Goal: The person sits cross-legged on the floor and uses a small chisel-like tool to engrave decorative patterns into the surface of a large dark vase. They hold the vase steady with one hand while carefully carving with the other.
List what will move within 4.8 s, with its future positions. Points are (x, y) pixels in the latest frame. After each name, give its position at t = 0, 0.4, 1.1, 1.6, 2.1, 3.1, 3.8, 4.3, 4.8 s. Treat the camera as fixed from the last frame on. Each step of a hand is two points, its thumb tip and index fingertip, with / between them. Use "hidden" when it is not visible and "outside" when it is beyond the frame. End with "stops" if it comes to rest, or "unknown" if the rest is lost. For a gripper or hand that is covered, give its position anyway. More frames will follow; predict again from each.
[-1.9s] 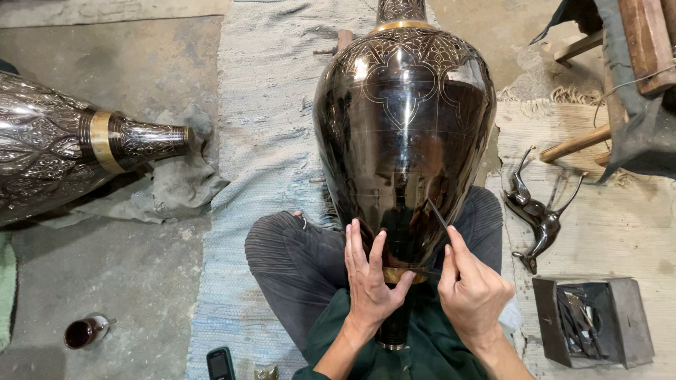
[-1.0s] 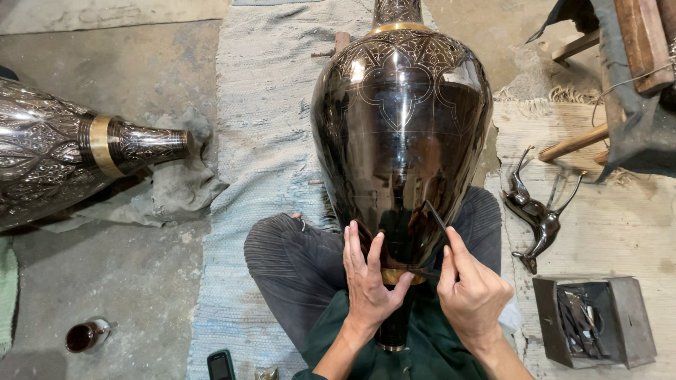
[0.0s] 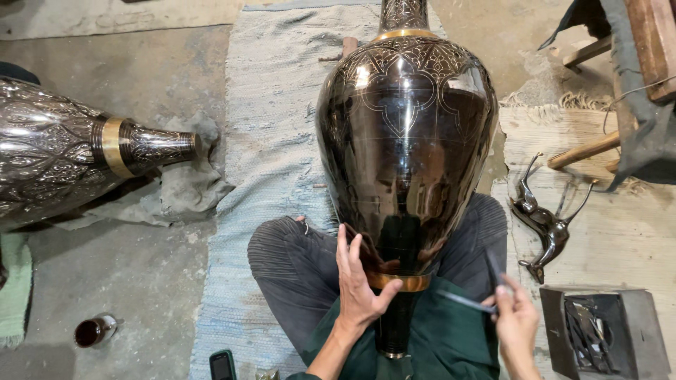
large dark partly engraved vase: (406, 154) (395, 153) (384, 162) (383, 159) (379, 161) (378, 145) stops
black metal dividers: (488, 296) (460, 304) (452, 315) (452, 315) (452, 315) (455, 307) (459, 335) stops
left hand: (403, 280)/(355, 233) (351, 235)/(320, 205) (313, 211)/(313, 193) (307, 212)/(309, 196) (307, 212)/(314, 194) (320, 227)/(312, 211) (261, 362)/(231, 347) (266, 337)/(241, 327) (367, 296)/(358, 279)
right hand: (499, 287)/(499, 274) (477, 283)/(486, 279) (491, 350)/(486, 335) (480, 343)/(493, 328) (498, 352)/(510, 332) (455, 318)/(459, 300) (457, 275)/(463, 267) (510, 308)/(510, 293) (504, 349)/(504, 324)

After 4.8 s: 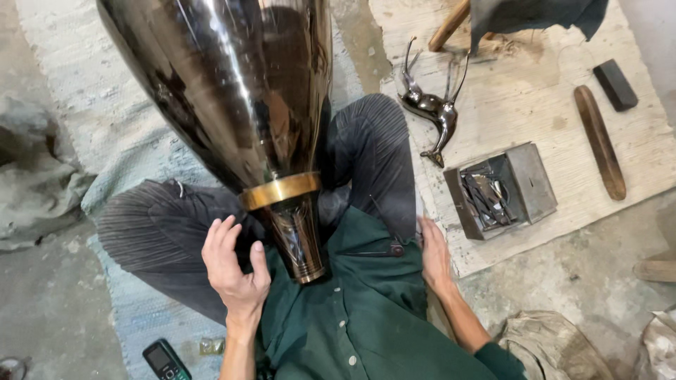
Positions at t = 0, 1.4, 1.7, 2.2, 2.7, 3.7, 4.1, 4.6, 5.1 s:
large dark partly engraved vase: (238, 63) (252, 78) (255, 87) (259, 101) (291, 101) (272, 109) stops
orange-handled engraving tool: hidden hidden (447, 226) (367, 125) (273, 100) (304, 109) (301, 111) (301, 116) (305, 124)
left hand: (252, 241)/(234, 226) (289, 253)/(288, 231) (289, 255)/(292, 238) (267, 246)/(271, 253) (152, 123)/(172, 115) (164, 167)/(172, 147) (170, 176)/(184, 154) stops
right hand: (426, 238)/(422, 216) (413, 224)/(414, 220) (433, 238)/(446, 226) (340, 135)/(346, 128) (236, 119)/(236, 94) (268, 120)/(274, 104) (263, 119)/(269, 114) (262, 124)/(273, 127) (266, 133)/(277, 137)

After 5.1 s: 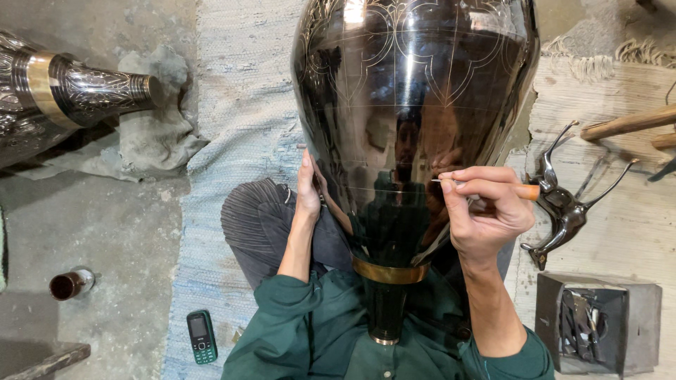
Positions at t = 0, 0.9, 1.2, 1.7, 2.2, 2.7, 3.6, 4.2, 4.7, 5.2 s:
orange-handled engraving tool: (499, 188) (496, 197) (497, 198) (495, 198) (496, 196) (495, 196) (461, 176) (463, 179) stops
right hand: (446, 177)/(460, 188) (445, 185)/(457, 197) (444, 187)/(457, 198) (443, 188)/(457, 200) (446, 187)/(458, 199) (441, 186)/(453, 196) (409, 162)/(417, 172) (409, 165)/(418, 175) (410, 165)/(420, 177) (410, 168)/(419, 181)

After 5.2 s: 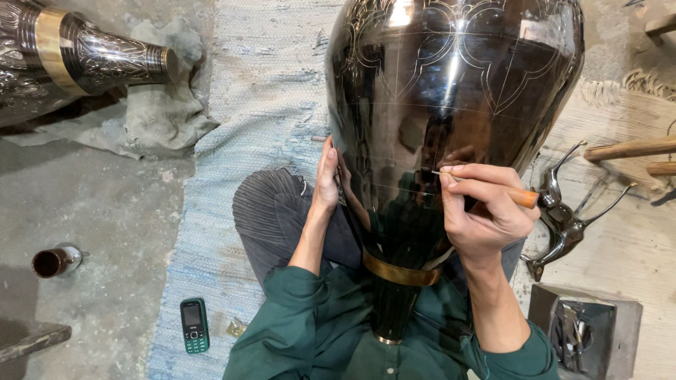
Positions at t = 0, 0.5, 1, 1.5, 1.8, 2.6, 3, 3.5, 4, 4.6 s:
large dark partly engraved vase: (441, 118) (442, 118) (439, 117) (439, 117) (437, 118) (440, 117) (435, 118) (432, 118) (454, 108) (441, 116)
orange-handled engraving tool: (496, 189) (494, 200) (493, 207) (507, 204) (602, 203) (635, 146) (651, 127) (670, 126) (600, 201) hidden
left hand: (332, 150)/(340, 130) (331, 150)/(341, 129) (329, 149)/(339, 128) (329, 151)/(338, 129) (325, 152)/(329, 133) (320, 149)/(333, 129) (312, 150)/(332, 136) (309, 150)/(333, 139) (322, 151)/(309, 120) (333, 143)/(319, 104)
right hand: (443, 170)/(452, 183) (440, 183)/(449, 196) (433, 190)/(444, 203) (440, 195)/(452, 205) (515, 200)/(529, 208) (518, 164)/(538, 163) (501, 150)/(515, 155) (511, 153)/(525, 156) (523, 208)/(522, 198) (522, 142)/(492, 143)

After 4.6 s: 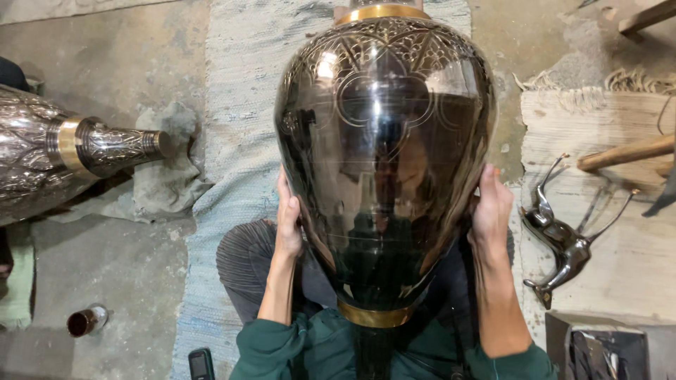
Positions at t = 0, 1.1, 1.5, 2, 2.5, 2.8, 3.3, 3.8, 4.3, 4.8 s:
black metal dividers: (466, 363) (466, 363) (466, 363) (467, 345) (518, 372) (465, 356) (454, 341) (452, 286) (468, 266) (477, 250)
orange-handled engraving tool: hidden (571, 339) (516, 342) (515, 358) (515, 358) hidden hidden hidden hidden hidden
left hand: (293, 198)/(287, 160) (296, 196)/(306, 174) (297, 199)/(300, 177) (292, 250)/(290, 224) outside/(461, 315) outside/(487, 299) (429, 371)/(485, 306) (455, 287)/(465, 295) (454, 278)/(488, 248) (424, 251)/(428, 237)
right hand: (492, 169)/(467, 171) (541, 329)/(542, 313) (505, 342)/(508, 332) (460, 357)/(478, 353) (541, 355)/(525, 343) (482, 322)/(476, 301) (467, 318)/(464, 305) (464, 299)/(466, 287) (477, 279)/(476, 261) (470, 265)/(488, 235)

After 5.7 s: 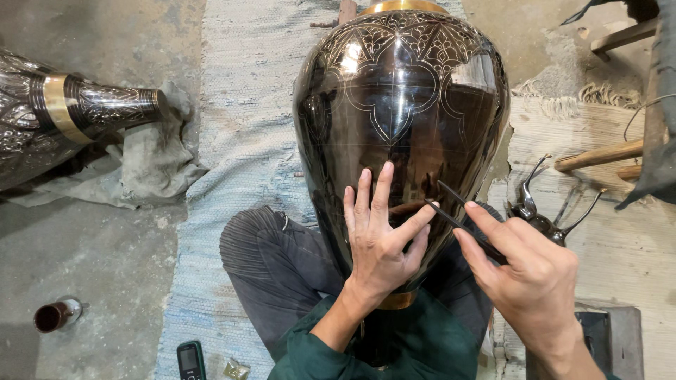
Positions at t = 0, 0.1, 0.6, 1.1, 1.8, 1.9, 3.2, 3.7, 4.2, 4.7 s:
large dark partly engraved vase: (399, 150) (400, 150) (401, 148) (397, 147) (396, 147) (396, 147) (377, 147) stops
black metal dividers: (467, 220) (467, 218) (466, 214) (461, 203) (461, 201) (461, 200) (434, 176) (420, 172) stops
left hand: (424, 226)/(433, 207) (424, 225)/(429, 207) (431, 211)/(423, 160) (426, 204)/(384, 146) (424, 202)/(382, 146) (424, 202)/(382, 146) (393, 212)/(363, 160) stops
right hand: (461, 234)/(473, 201) (461, 233)/(471, 200) (458, 226)/(465, 193) (455, 220)/(462, 183) (450, 215)/(462, 180) (450, 215)/(462, 180) (430, 185)/(471, 200) (424, 182)/(442, 187) (423, 179)/(442, 192) (423, 185)/(443, 195)

